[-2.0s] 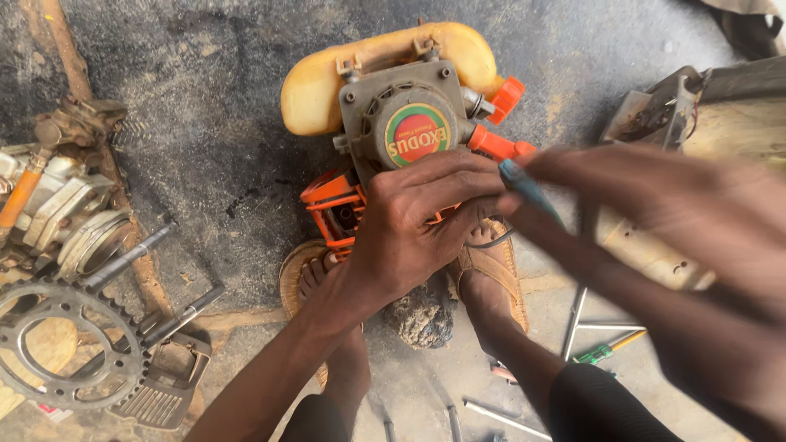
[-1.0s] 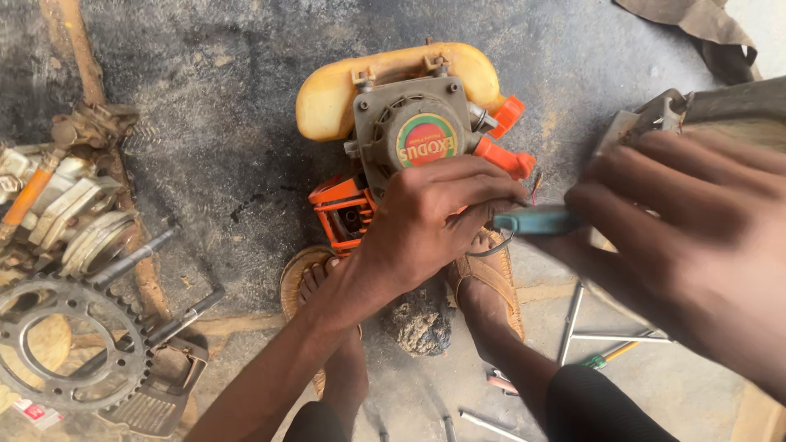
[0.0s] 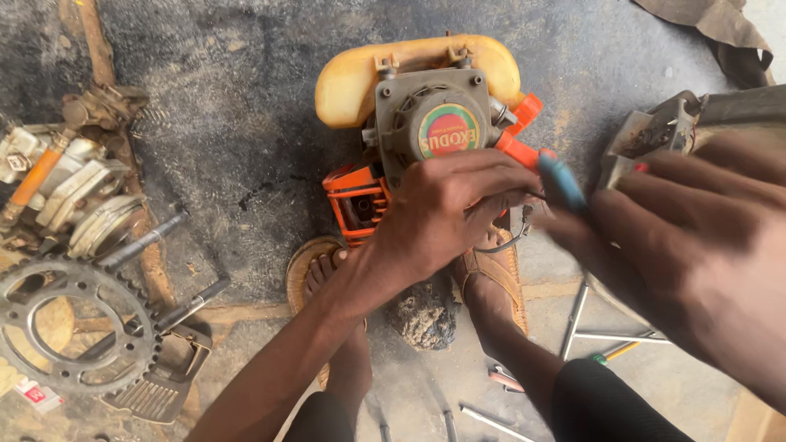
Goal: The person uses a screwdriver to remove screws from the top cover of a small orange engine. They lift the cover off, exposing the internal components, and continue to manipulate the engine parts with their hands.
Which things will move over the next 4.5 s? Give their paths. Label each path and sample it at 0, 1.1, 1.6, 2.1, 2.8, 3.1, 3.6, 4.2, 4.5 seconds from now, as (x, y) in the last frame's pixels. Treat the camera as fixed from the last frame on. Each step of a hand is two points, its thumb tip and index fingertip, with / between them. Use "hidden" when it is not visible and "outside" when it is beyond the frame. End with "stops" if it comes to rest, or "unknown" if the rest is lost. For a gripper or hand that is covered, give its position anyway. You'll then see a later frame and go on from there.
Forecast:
teal-handled screwdriver: (556, 184) (568, 187) (563, 214) (566, 190) (563, 236) (549, 196) (550, 201) (529, 202) (533, 213)
small orange engine with yellow tank: (426, 141) (421, 141) (423, 143) (423, 139) (429, 182) (420, 182) (417, 171) (414, 165) (412, 165)
left hand: (524, 203)/(535, 184) (522, 199)/(534, 183) (513, 201)/(533, 181) (517, 195)/(527, 176) (524, 198)/(527, 180) (507, 186)/(514, 176) (511, 179)/(518, 161) (506, 168)/(511, 148) (505, 167)/(512, 147)
right hand: (574, 243)/(610, 231) (589, 212)/(595, 184) (586, 217)/(584, 182) (591, 227)/(578, 185) (575, 263)/(543, 216) (568, 174)/(630, 187) (565, 198)/(619, 173) (544, 198)/(579, 188) (507, 218)/(571, 174)

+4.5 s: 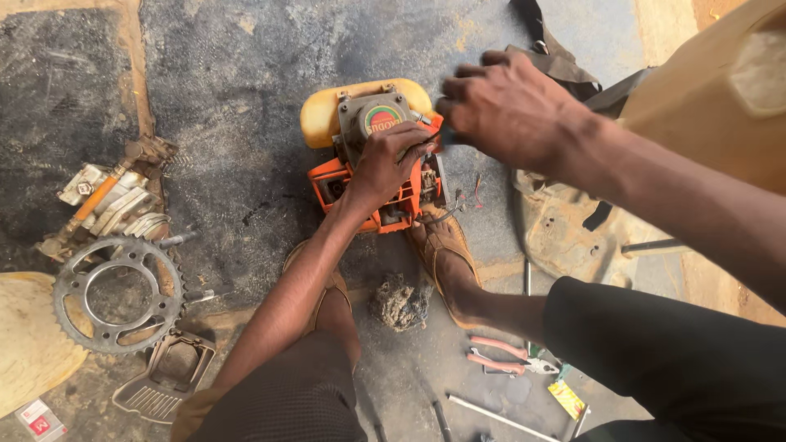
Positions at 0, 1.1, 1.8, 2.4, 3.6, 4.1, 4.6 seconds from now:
teal-handled screwdriver: (441, 133) (433, 125) (415, 114) (421, 128) (428, 131) (415, 130) (423, 124)
small orange engine with yellow tank: (375, 155) (364, 153) (363, 155) (361, 166) (365, 162) (366, 158) (370, 167)
left hand: (432, 144)/(433, 134) (421, 140)/(421, 129) (419, 142)/(419, 135) (389, 175)/(410, 116) (364, 196)/(403, 111) (361, 193)/(406, 103) (411, 155)/(392, 104)
right hand: (426, 132)/(455, 111) (447, 102)/(444, 111) (442, 125)/(399, 117) (428, 150)/(427, 132) (454, 154)/(435, 136) (414, 139)/(424, 112) (440, 138)/(424, 101)

